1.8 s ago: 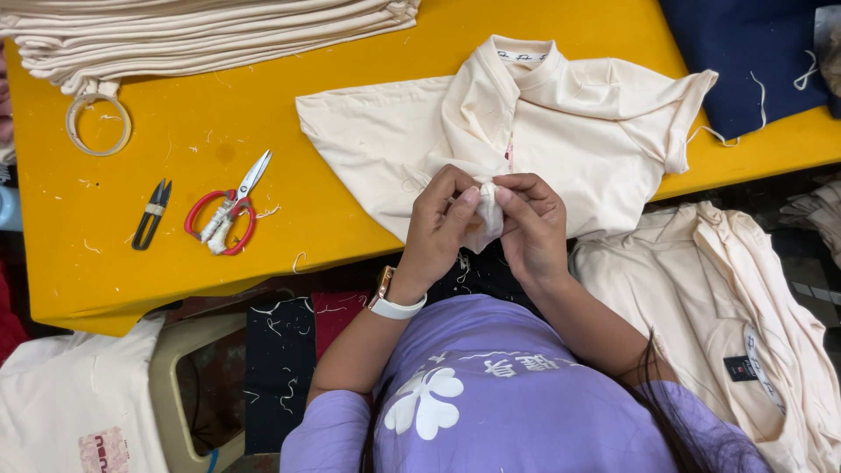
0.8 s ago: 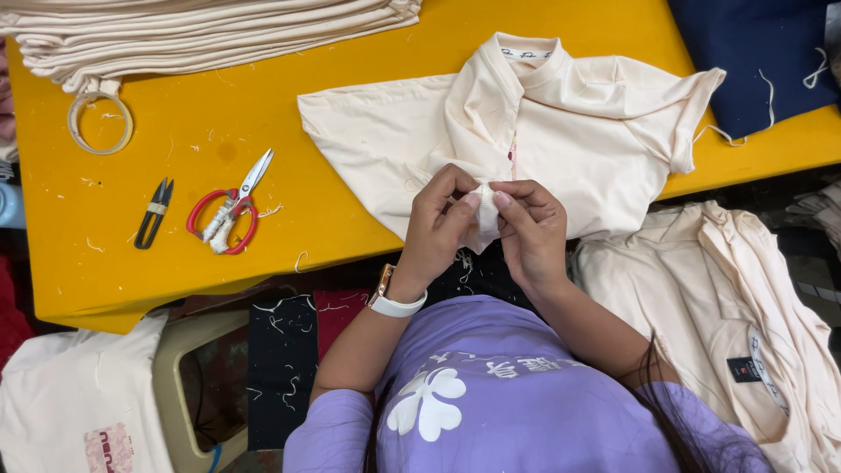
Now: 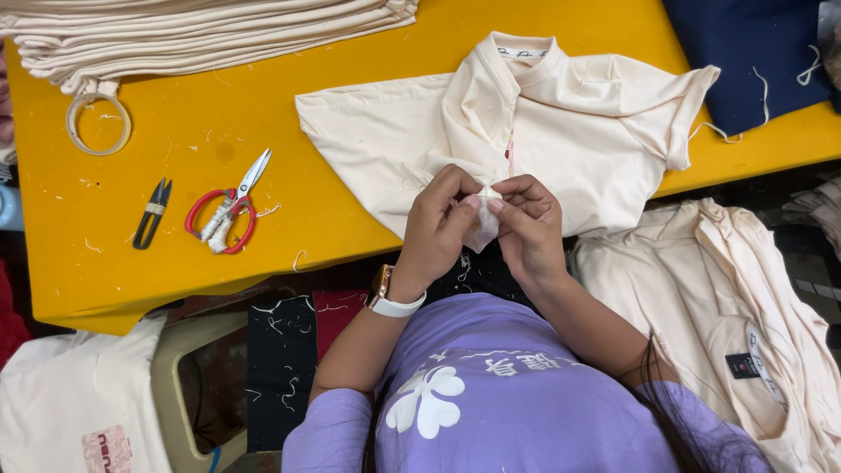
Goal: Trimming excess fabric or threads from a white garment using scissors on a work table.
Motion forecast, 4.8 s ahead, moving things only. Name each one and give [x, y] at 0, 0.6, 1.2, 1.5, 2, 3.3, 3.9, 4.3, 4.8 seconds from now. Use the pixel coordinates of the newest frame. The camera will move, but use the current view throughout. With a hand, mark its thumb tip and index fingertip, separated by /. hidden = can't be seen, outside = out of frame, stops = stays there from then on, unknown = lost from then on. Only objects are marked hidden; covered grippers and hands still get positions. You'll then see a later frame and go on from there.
left hand: [475, 195]/[480, 196] [477, 205]/[481, 199] [478, 199]/[483, 200] [478, 201]/[483, 198] [475, 196]/[480, 197] [474, 191]/[484, 197] [506, 234]/[479, 213] [491, 210]/[492, 201] [429, 201]/[432, 193]
right hand: [493, 203]/[499, 192] [493, 206]/[499, 195] [500, 199]/[500, 193] [501, 200]/[500, 194] [498, 200]/[496, 194] [497, 205]/[503, 195] [504, 200]/[512, 167] [510, 178]/[522, 164] [522, 166]/[508, 152]

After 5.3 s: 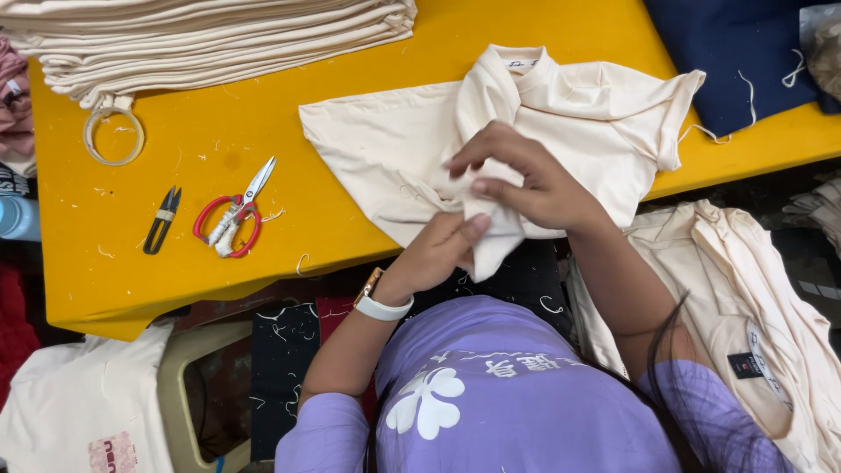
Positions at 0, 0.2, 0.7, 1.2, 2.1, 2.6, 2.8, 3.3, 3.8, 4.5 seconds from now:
cream T-shirt: [506, 151] [500, 152] [497, 144] [505, 145] [513, 136] [508, 136] [509, 135] [507, 140] [498, 137] [492, 140]
thin roll of tape: [114, 135] [114, 135] [114, 135] [114, 135] [114, 135] [114, 135] [114, 135] [114, 135] [114, 135] [204, 90]
left hand: [488, 212]/[500, 247] [429, 220]/[446, 208] [441, 244]/[391, 189] [547, 254]/[545, 227] [502, 190]/[503, 157] [499, 175]/[500, 160] [498, 178]/[503, 163] [519, 229]/[538, 222] [477, 196]/[487, 178] [212, 94]/[211, 84]
right hand: [470, 187]/[447, 166] [520, 147]/[504, 135] [555, 175]/[544, 173] [595, 203]/[582, 200] [545, 154]/[542, 150] [572, 137]/[567, 134] [577, 131]/[572, 129] [629, 158]/[603, 166] [539, 206]/[536, 173] [535, 150]/[534, 142]

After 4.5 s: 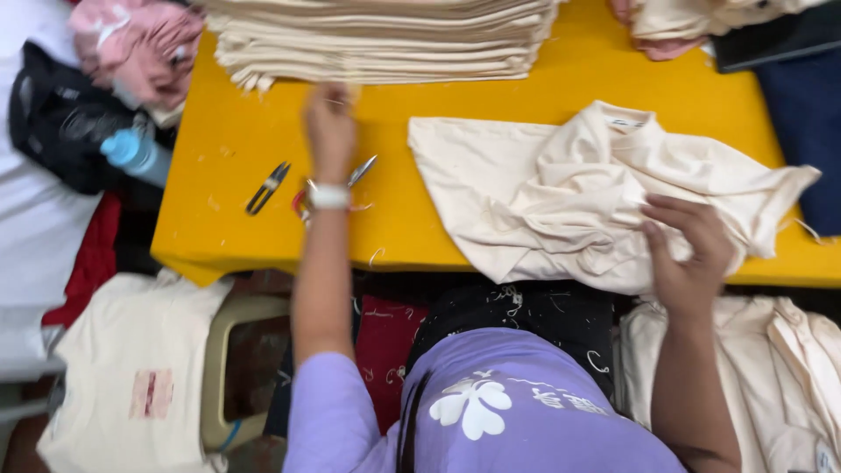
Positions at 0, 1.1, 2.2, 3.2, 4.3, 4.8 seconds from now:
cream T-shirt: [598, 197] [598, 197] [598, 197] [598, 197] [601, 197] [572, 223]
red-handled scissors: [335, 191] [328, 197] [499, 201] [338, 168] [359, 184] [359, 184]
thin roll of tape: [339, 96] [547, 208] [555, 207] [319, 154] [321, 161] [321, 161]
left hand: [345, 101]/[348, 92] [329, 213]/[311, 202] [482, 215]/[487, 194] [333, 177]/[327, 172] [491, 221]/[507, 202] [288, 233]/[271, 211]
right hand: [643, 218]/[645, 210] [557, 203]/[558, 203] [574, 195]/[568, 195] [635, 238]/[639, 248] [716, 269]/[729, 280] outside

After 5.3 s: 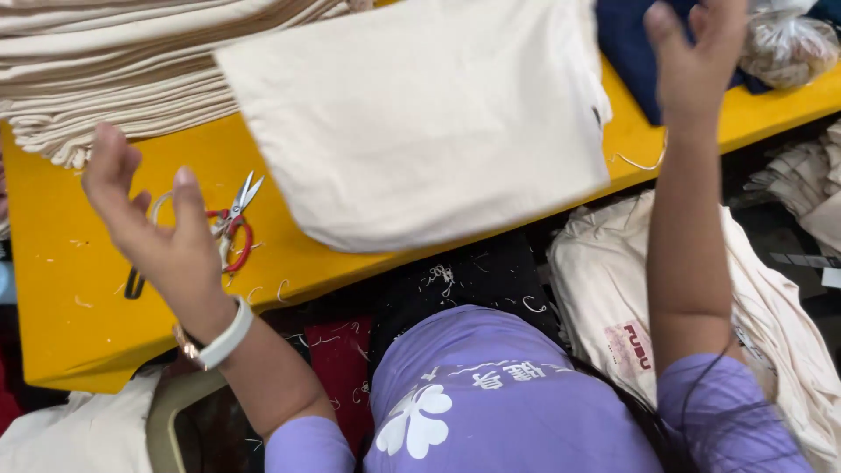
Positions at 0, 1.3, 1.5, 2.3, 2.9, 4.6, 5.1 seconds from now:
cream T-shirt: [427, 112] [444, 104] [446, 102] [448, 107] [451, 132] [458, 111] [434, 111]
left hand: [190, 178]/[128, 134] [432, 193]/[430, 176] [407, 210]/[409, 199] [421, 201]/[410, 170] [242, 225]/[225, 229] [233, 223]/[217, 179] [255, 235]/[235, 181]
right hand: [634, 38]/[659, 2] [448, 142]/[441, 135] [438, 143]/[438, 138] [471, 161]/[471, 160] [621, 133]/[640, 120] [738, 120]/[701, 85] unknown

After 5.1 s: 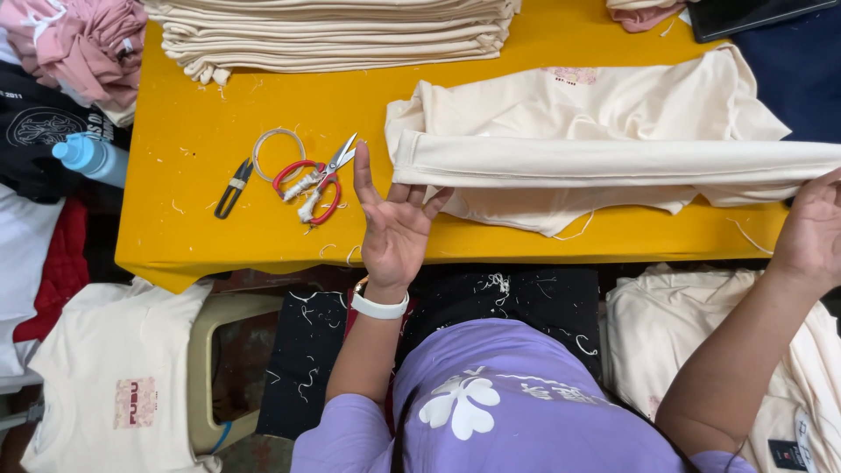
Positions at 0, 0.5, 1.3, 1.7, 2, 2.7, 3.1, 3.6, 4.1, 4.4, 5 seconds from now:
cream T-shirt: [591, 142] [584, 156] [581, 157] [530, 137] [557, 131] [564, 134] stops
red-handled scissors: [322, 180] [322, 180] [322, 180] [322, 180] [303, 181] [488, 240] [526, 230] [478, 216] [502, 235] [504, 235] [522, 241]
left hand: [362, 208]/[354, 149] [402, 232]/[402, 194] [335, 180]/[310, 155] [329, 71]/[306, 18] [306, 193]/[292, 165] [493, 264]/[486, 239] [555, 226]/[541, 217] [500, 233]/[488, 208] [492, 244]/[503, 215] [496, 247]/[499, 233] [508, 269]/[513, 242]

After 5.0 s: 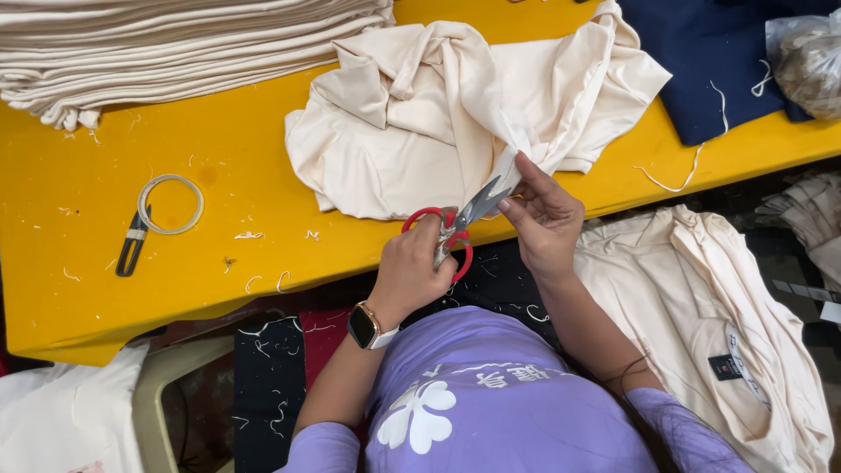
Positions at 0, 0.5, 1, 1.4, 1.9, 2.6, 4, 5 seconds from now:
red-handled scissors: [455, 227] [460, 228] [464, 231] [465, 234] [469, 231] [468, 230] [414, 259] [442, 237]
left hand: [446, 258]/[444, 231] [452, 261]/[451, 236] [451, 265]/[451, 246] [455, 268]/[455, 251] [456, 268]/[456, 250] [458, 267]/[458, 249] [434, 276]/[423, 254] [438, 266]/[432, 244]
right hand: [498, 203]/[524, 158] [492, 205]/[519, 159] [498, 203]/[519, 166] [498, 204]/[516, 168] [495, 210]/[517, 168] [488, 212]/[511, 163] [454, 204]/[460, 158] [465, 213]/[482, 166]

